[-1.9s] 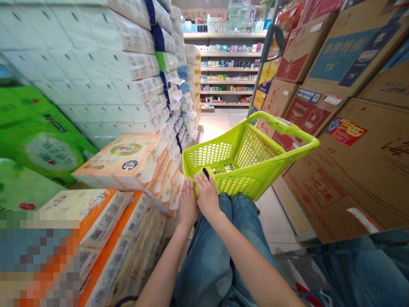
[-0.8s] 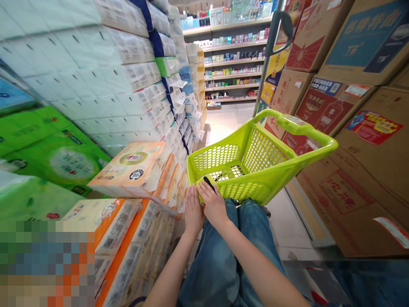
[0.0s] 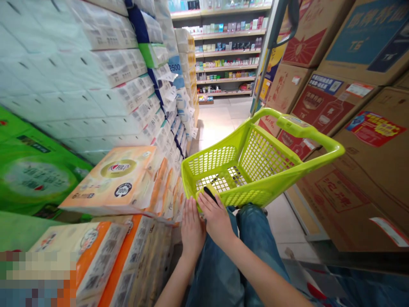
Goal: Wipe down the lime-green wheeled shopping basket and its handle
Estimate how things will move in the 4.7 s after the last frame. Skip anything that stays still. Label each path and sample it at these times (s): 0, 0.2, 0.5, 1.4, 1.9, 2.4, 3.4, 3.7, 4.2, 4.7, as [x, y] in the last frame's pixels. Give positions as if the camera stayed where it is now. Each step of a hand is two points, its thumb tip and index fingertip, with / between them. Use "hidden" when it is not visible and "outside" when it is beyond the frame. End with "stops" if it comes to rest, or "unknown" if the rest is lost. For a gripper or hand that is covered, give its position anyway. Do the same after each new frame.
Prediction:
yellow sponge with black strap: [208, 195] [233, 189] [244, 186] [238, 184] [203, 194] [231, 187] [208, 192] [238, 185] [207, 193] [219, 190]
right hand: [209, 213]/[196, 198] [235, 209]/[221, 190] [245, 204]/[233, 183] [240, 204]/[225, 184] [202, 212]/[191, 197] [229, 206]/[218, 186] [207, 211]/[196, 195] [239, 204]/[226, 184] [211, 211]/[197, 196] [216, 210]/[206, 192]

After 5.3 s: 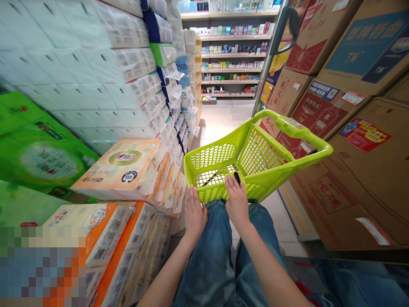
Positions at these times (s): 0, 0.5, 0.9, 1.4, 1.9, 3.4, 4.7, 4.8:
yellow sponge with black strap: [235, 179] [229, 180] [214, 182] [237, 178] [221, 182] [253, 174] [255, 175] [250, 177]
left hand: [202, 204]/[195, 188] [201, 204]/[195, 188] [200, 204]/[195, 188] [202, 203]/[195, 188] [201, 204]/[195, 188] [236, 196]/[239, 176] stops
right hand: [231, 198]/[223, 179] [230, 198]/[217, 181] [212, 201]/[202, 185] [234, 194]/[224, 178] [224, 199]/[211, 184] [254, 190]/[243, 174] [252, 190]/[244, 173] [248, 193]/[238, 176]

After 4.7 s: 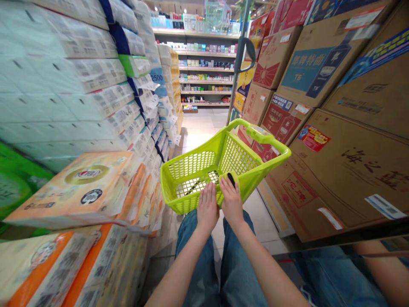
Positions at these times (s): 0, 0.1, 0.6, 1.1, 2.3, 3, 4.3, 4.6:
yellow sponge with black strap: [229, 181] [226, 183] [261, 169] [239, 179] [245, 176] [257, 171] [252, 172] [240, 177]
right hand: [228, 196]/[219, 180] [225, 199]/[215, 183] [254, 183]/[248, 166] [240, 194]/[229, 178] [241, 193]/[232, 175] [251, 187]/[244, 169] [250, 188]/[238, 173] [236, 193]/[227, 177]

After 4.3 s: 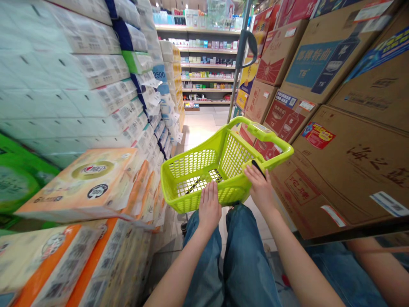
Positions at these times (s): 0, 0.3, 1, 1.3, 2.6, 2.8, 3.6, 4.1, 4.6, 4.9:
yellow sponge with black strap: [255, 168] [243, 173] [249, 170] [226, 180] [235, 176] [227, 180] [262, 165] [224, 181] [263, 166] [234, 177]
right hand: [253, 185]/[242, 170] [239, 189]/[230, 173] [244, 185]/[236, 169] [226, 196]/[215, 181] [234, 193]/[224, 176] [226, 196]/[215, 180] [259, 181]/[253, 161] [221, 196]/[213, 180] [260, 182]/[252, 163] [233, 193]/[225, 174]

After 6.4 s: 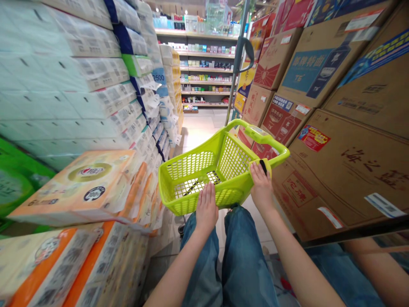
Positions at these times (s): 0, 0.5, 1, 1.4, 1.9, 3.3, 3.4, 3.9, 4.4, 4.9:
yellow sponge with black strap: [261, 168] [234, 179] [236, 178] [254, 171] [224, 183] [242, 175] [228, 182] [258, 169] [230, 181] [243, 174]
right hand: [257, 185]/[249, 165] [239, 195]/[225, 177] [234, 196]/[225, 175] [253, 189]/[242, 170] [225, 200]/[214, 182] [238, 192]/[229, 173] [227, 198]/[217, 179] [254, 185]/[245, 167] [234, 196]/[220, 180] [240, 191]/[229, 174]

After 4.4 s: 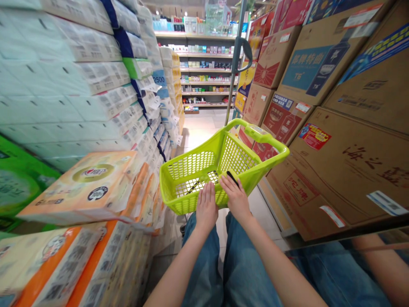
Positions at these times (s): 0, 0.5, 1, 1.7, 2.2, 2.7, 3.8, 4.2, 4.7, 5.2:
yellow sponge with black strap: [230, 180] [242, 173] [259, 166] [271, 159] [264, 164] [281, 154] [281, 159] [257, 171] [269, 166] [274, 165]
left hand: [213, 203]/[214, 183] [213, 203]/[214, 183] [213, 203]/[214, 183] [248, 190]/[251, 169] [246, 188]/[250, 169] [246, 189]/[250, 170] [246, 194]/[247, 173] stops
right hand: [233, 195]/[220, 179] [239, 190]/[229, 173] [256, 182]/[243, 168] [272, 174]/[262, 158] [261, 179]/[252, 164] [273, 168]/[268, 152] [280, 177]/[269, 159] [261, 189]/[247, 170] [266, 184]/[255, 164] [271, 182]/[261, 163]

